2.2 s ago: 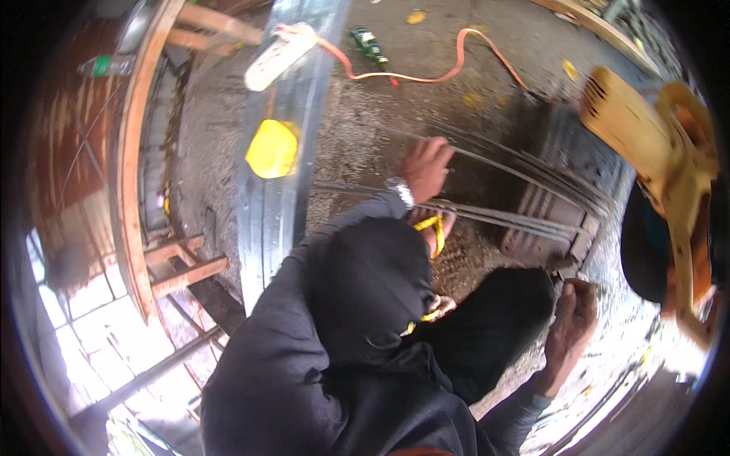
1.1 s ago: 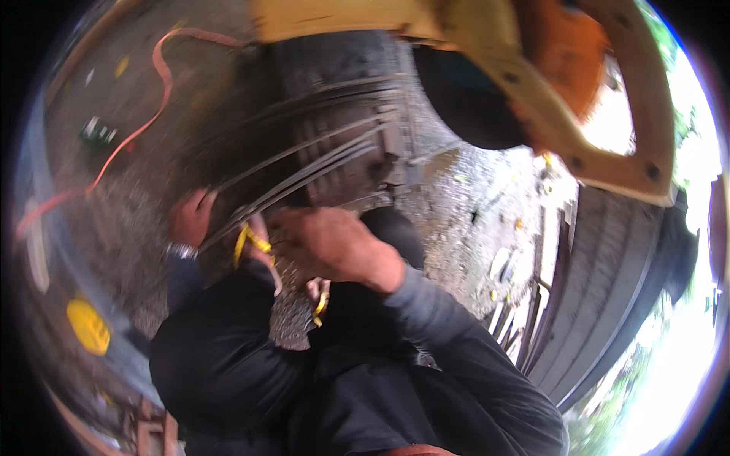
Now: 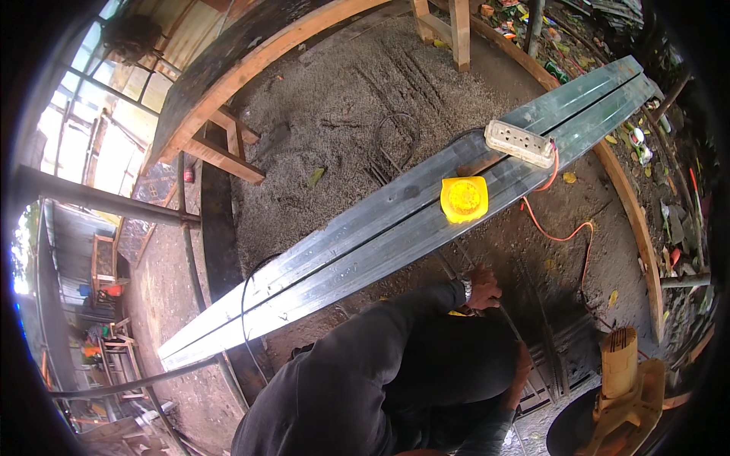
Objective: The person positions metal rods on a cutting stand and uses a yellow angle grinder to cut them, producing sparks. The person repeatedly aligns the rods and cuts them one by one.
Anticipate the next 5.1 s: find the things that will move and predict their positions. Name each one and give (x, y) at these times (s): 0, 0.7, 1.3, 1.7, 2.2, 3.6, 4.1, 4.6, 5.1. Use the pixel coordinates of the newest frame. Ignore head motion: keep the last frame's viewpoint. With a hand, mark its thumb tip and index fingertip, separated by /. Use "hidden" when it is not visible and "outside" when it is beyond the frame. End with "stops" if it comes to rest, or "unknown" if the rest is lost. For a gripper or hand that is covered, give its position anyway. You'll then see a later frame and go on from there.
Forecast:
long steel rebar rod: (493, 300) (485, 318) (504, 342) stops
bunch of short rebar pieces: (552, 353) (552, 353) (552, 353) (552, 353) (543, 360) (545, 362) (544, 363) (546, 361) (541, 372)
left hand: (494, 307)/(492, 297) (469, 301)/(473, 293) (505, 311)/(514, 299) (531, 336)/(549, 327) (539, 330)/(552, 330) (544, 329)/(550, 326) (546, 331)/(548, 327) (535, 334)/(542, 326) (529, 363)/(526, 344)
right hand: (513, 349)/(517, 341) (498, 348)/(509, 340) (502, 359)/(513, 347) (507, 363)/(517, 355) (512, 365)/(525, 356) (513, 374)/(526, 365) (516, 375)/(527, 367) (517, 371)/(523, 369) (548, 370)/(542, 365)

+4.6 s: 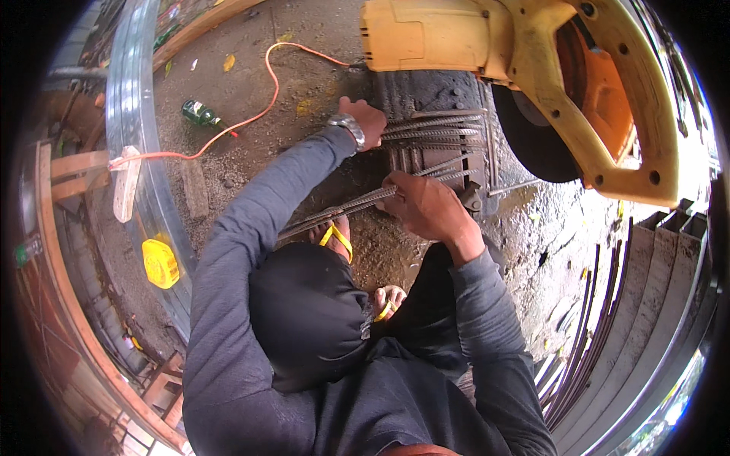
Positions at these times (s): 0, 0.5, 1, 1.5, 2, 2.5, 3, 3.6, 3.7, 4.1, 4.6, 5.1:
bunch of short rebar pieces: (424, 130) (421, 154) (493, 310) (454, 388) hidden hidden hidden hidden hidden hidden hidden hidden
bunch of medium-length rebar rods: (390, 123) (390, 123) (390, 123) (390, 123) (375, 128) (362, 133) (389, 139) (388, 140) (388, 140) (406, 137) (410, 135) (401, 137)
left hand: (377, 142)/(372, 130) (382, 182)/(368, 170) (353, 225)/(365, 207) (335, 198)/(343, 179) (322, 203)/(324, 165) (288, 148)/(287, 122) (332, 151)/(341, 120) (332, 149)/(336, 133) (333, 151)/(335, 135) (362, 156)/(354, 143) (373, 145)/(370, 129) (372, 133)/(368, 141)
right hand: (386, 203)/(395, 187) (418, 143)/(409, 150) (477, 303)/(460, 309) (443, 385)/(438, 391) (443, 376)/(445, 383) (446, 373)/(445, 375) (487, 293)/(485, 292) (489, 242)/(493, 227) (445, 247)/(451, 223) (401, 248)/(406, 225) (406, 242)/(413, 221) (414, 243)/(419, 220)

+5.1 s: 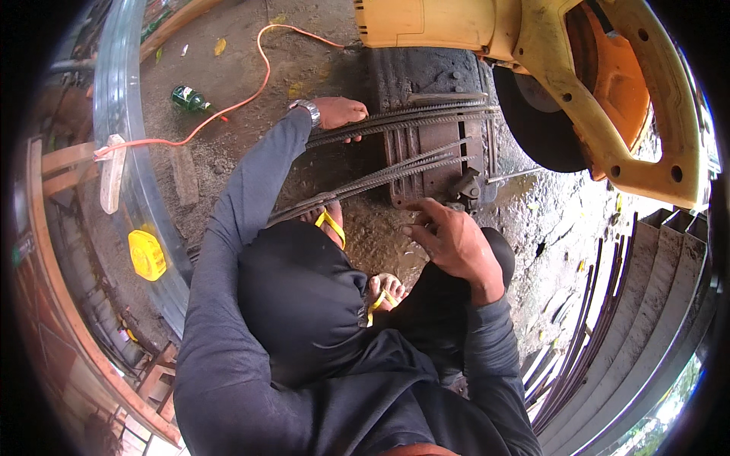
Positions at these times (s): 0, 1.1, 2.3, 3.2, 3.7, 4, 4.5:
left hand: (366, 116)/(362, 125) (359, 131)/(353, 130) (356, 121)/(353, 117) (369, 112)/(364, 107) (269, 140)/(269, 135) (300, 194)/(294, 180) (297, 184)/(292, 172)
right hand: (409, 231)/(414, 207) (437, 213)/(441, 196) (504, 164)/(509, 163) (406, 215)/(412, 202) (402, 233)/(408, 207) (475, 196)/(476, 190) (536, 168)/(536, 167)

